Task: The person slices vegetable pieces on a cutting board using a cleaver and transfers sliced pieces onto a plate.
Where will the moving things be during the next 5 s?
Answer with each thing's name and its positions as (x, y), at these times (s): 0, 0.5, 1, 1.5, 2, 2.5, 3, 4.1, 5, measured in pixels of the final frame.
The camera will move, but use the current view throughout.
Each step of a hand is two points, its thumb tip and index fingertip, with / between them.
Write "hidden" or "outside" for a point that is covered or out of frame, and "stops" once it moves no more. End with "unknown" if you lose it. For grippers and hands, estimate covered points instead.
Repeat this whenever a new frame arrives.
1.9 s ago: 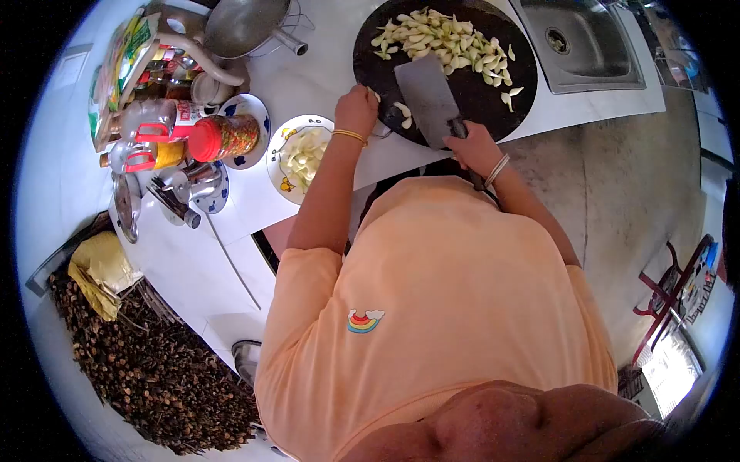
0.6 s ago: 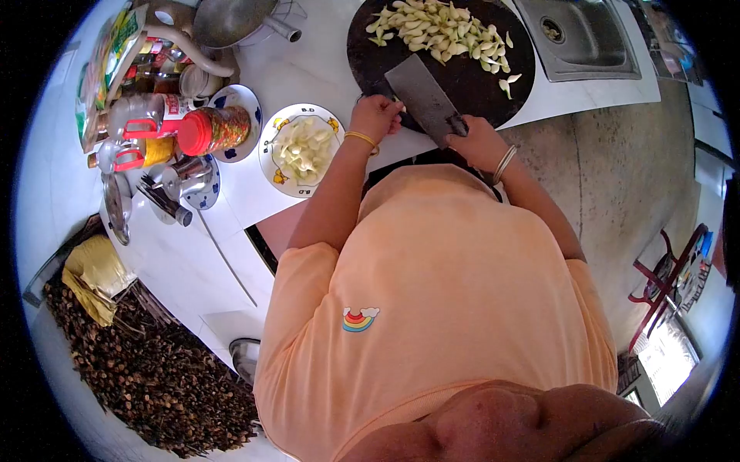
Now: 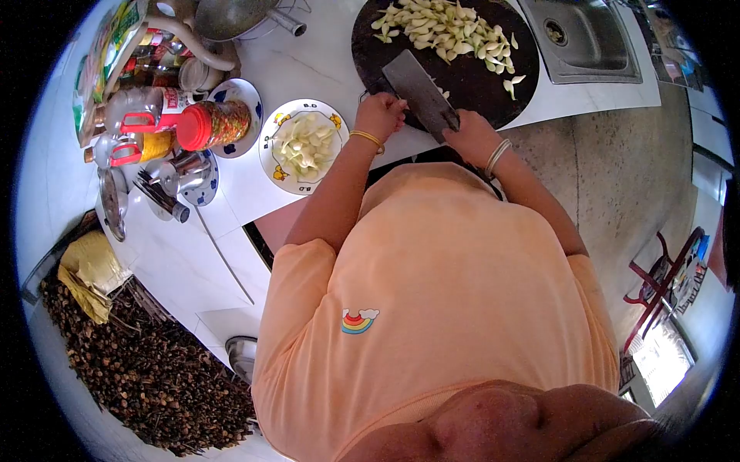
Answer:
steel cleaver: (423, 97) (438, 83) (471, 106) (471, 120) (414, 113) (384, 100) (483, 71) (455, 94) (450, 93)
bunch of pale vegetable slices: (423, 91) (423, 91) (423, 91) (436, 81) (381, 86) hidden hidden hidden hidden
left hand: (405, 103)/(404, 112) (407, 96)/(400, 105) (389, 71)/(401, 70) (439, 95)/(427, 71) (398, 92)/(391, 77) (321, 104)/(305, 92) (413, 68)/(411, 51) (431, 103)/(421, 110) (429, 104)/(421, 113)
right hand: (446, 131)/(456, 128) (451, 121)/(461, 127) (475, 143)/(484, 151) (467, 154)/(470, 162) (413, 152)/(421, 157) (411, 139)/(420, 141) (496, 108)/(501, 114) (489, 125)/(494, 117) (483, 119)/(487, 113)

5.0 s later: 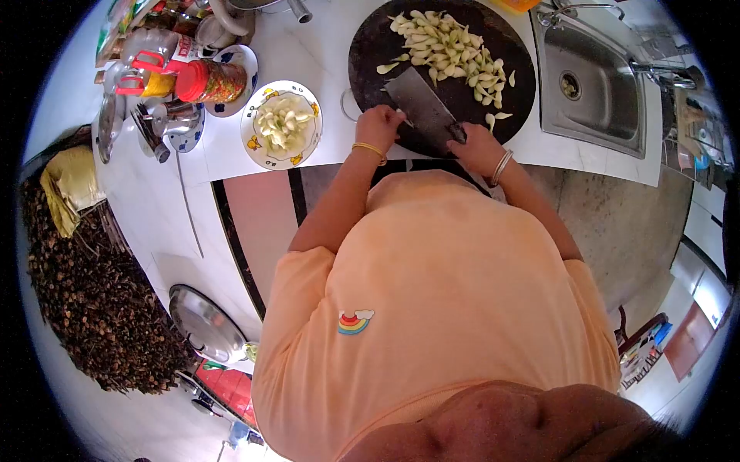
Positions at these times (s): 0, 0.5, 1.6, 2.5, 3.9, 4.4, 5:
steel cleaver: (425, 111) (418, 111) (422, 119) (452, 109) (443, 108) (425, 112) (412, 110)
pale vegetable bulb: (385, 68) (385, 68) (385, 68) (386, 67) (389, 62) (390, 108) (387, 107)
left hand: (404, 117)/(396, 123) (404, 116)/(396, 122) (397, 118)/(391, 129) (405, 86)/(394, 81) (390, 65)/(380, 64) (396, 114)/(385, 121) (396, 112)/(384, 119)
right hand: (449, 144)/(458, 140) (439, 147)/(447, 145) (445, 154)/(456, 155) (464, 147)/(474, 152) (458, 145)/(465, 150) (443, 148)/(453, 152) (435, 147)/(441, 143)

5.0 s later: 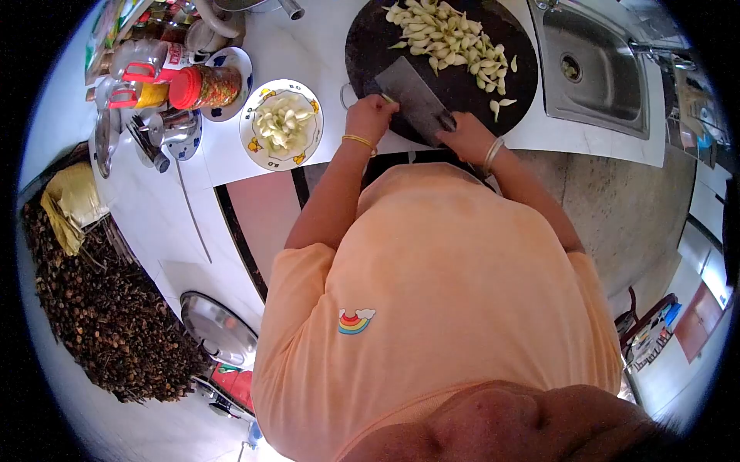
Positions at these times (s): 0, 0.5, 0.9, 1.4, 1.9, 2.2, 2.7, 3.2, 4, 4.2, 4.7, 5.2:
steel cleaver: (415, 100) (420, 104) (424, 102) (443, 105) (423, 104) (417, 102) (470, 92) (456, 90) (416, 97) (420, 101) (413, 100) (407, 104)
pale vegetable bulb: hidden hidden hidden hidden hidden hidden hidden (416, 57) (391, 100) (389, 99) (391, 104) hidden
left hand: (398, 104)/(387, 111) (396, 105)/(386, 113) (400, 103)/(389, 105) (387, 74)/(378, 69) (396, 106)/(386, 113) (396, 106)/(386, 113) (424, 62)/(414, 52) (414, 65)/(410, 51) (399, 108)/(385, 116) stops
right hand: (440, 137)/(446, 133) (444, 137)/(454, 141) (444, 143)/(452, 141) (459, 143)/(466, 145) (449, 140)/(458, 141) (444, 146)/(447, 140) (478, 134)/(484, 140) (466, 131)/(473, 134) (438, 135)/(449, 135) (442, 137)/(452, 138) (436, 134)/(447, 136) (431, 140)/(443, 138)

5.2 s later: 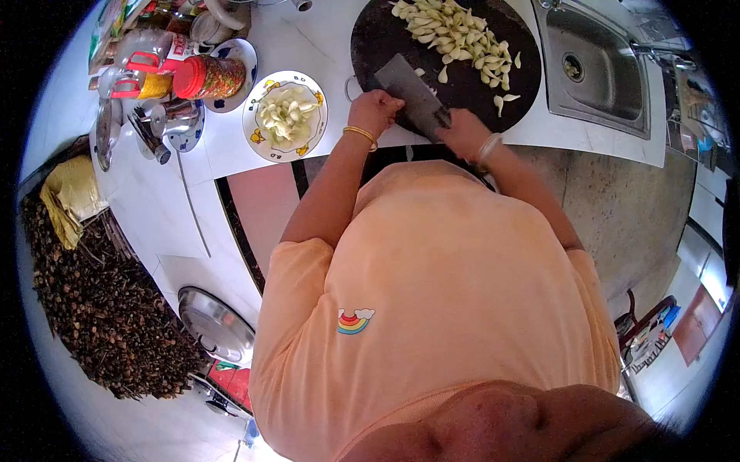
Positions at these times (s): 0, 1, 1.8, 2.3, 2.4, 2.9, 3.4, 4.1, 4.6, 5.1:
steel cleaver: (412, 97) (438, 91) (417, 93) (415, 93) (416, 93) (423, 85) (458, 99) (424, 114) (368, 97) (556, 107)
left hand: (404, 102)/(394, 112) (391, 92)/(381, 95) (402, 99)/(393, 104) (393, 100)/(389, 105) (396, 104)/(387, 105) (401, 96)/(390, 100) (405, 74)/(407, 67) (428, 91)/(429, 72) (304, 95)/(291, 87) (504, 108)/(492, 96)
right hand: (436, 133)/(447, 131) (457, 133)/(465, 136) (444, 129)/(454, 125) (444, 128)/(453, 129) (444, 128)/(454, 127) (439, 124)/(449, 128) (459, 138)/(466, 147) (408, 146)/(413, 155) (380, 141)/(392, 148) (543, 144)/(548, 153)

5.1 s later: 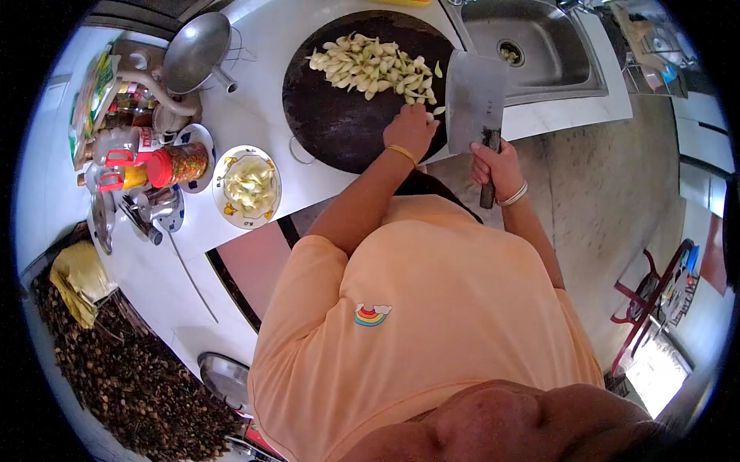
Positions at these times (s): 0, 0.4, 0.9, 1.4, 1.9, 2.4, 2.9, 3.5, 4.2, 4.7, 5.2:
steel cleaver: (475, 103) (409, 119) (381, 129) (382, 128) (380, 134) (383, 137) (371, 134) (379, 135) (396, 119) (417, 151) (364, 130)
pale vegetable bulb: (429, 117) (372, 138) (369, 137) (365, 139) (363, 142) (364, 142) (360, 142) (360, 142) (371, 136) (366, 133) hidden
pale vegetable bulb: (439, 110) (439, 110) (439, 110) (439, 110) (439, 110) (439, 110) (439, 110) (439, 110) (439, 110) (437, 120) (353, 144)
left hand: (433, 123)/(419, 115) (374, 141)/(363, 141) (366, 133)/(359, 147) (366, 139)/(359, 149) (362, 139)/(360, 152) (360, 139)/(357, 154) (362, 142)/(362, 154) (360, 142)/(362, 150) (371, 131)/(360, 139) (432, 125)/(430, 122) (353, 143)/(350, 148)
right hand: (474, 146)/(482, 153) (436, 150)/(441, 149) (419, 154)/(425, 145) (419, 157)/(427, 149) (417, 160)/(426, 152) (420, 161)/(429, 156) (410, 158)/(418, 151) (416, 159)/(424, 154) (429, 153)/(434, 143) (457, 172)/(451, 153) (397, 156)/(403, 147)

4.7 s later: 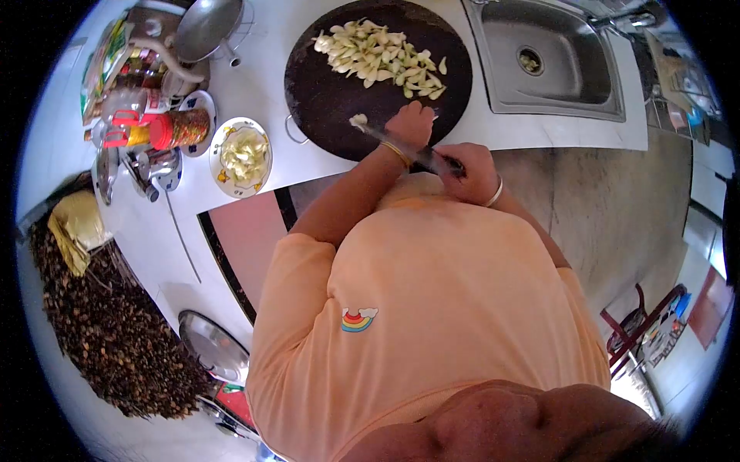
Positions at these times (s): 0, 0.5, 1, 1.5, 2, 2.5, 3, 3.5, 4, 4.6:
steel cleaver: (400, 147) (356, 117) (357, 119) (350, 116) (353, 118) (355, 113) (383, 150) (352, 109) (346, 123) (340, 120)
pale vegetable bulb: (434, 117) (344, 130) (344, 131) (340, 131) (335, 131) (339, 129) (356, 119) hidden hidden hidden
pale vegetable bulb: hidden hidden hidden hidden hidden hidden (408, 90) (330, 131) (338, 134) (340, 133)
left hand: (427, 122)/(426, 118) (345, 128)/(342, 133) (348, 130)/(347, 141) (348, 130)/(346, 139) (347, 132)/(347, 141) (349, 129)/(344, 139) (416, 96)/(402, 87) (333, 134)/(330, 134) (346, 136)/(342, 144) (344, 132)/(344, 140)
right hand: (438, 173)/(434, 153) (384, 148)/(393, 140) (386, 149)/(396, 143) (378, 145)/(389, 138) (381, 145)/(391, 144) (380, 144)/(389, 137) (415, 167)/(415, 148) (383, 141)/(392, 130) (379, 151)/(389, 142) (375, 144)/(385, 136)

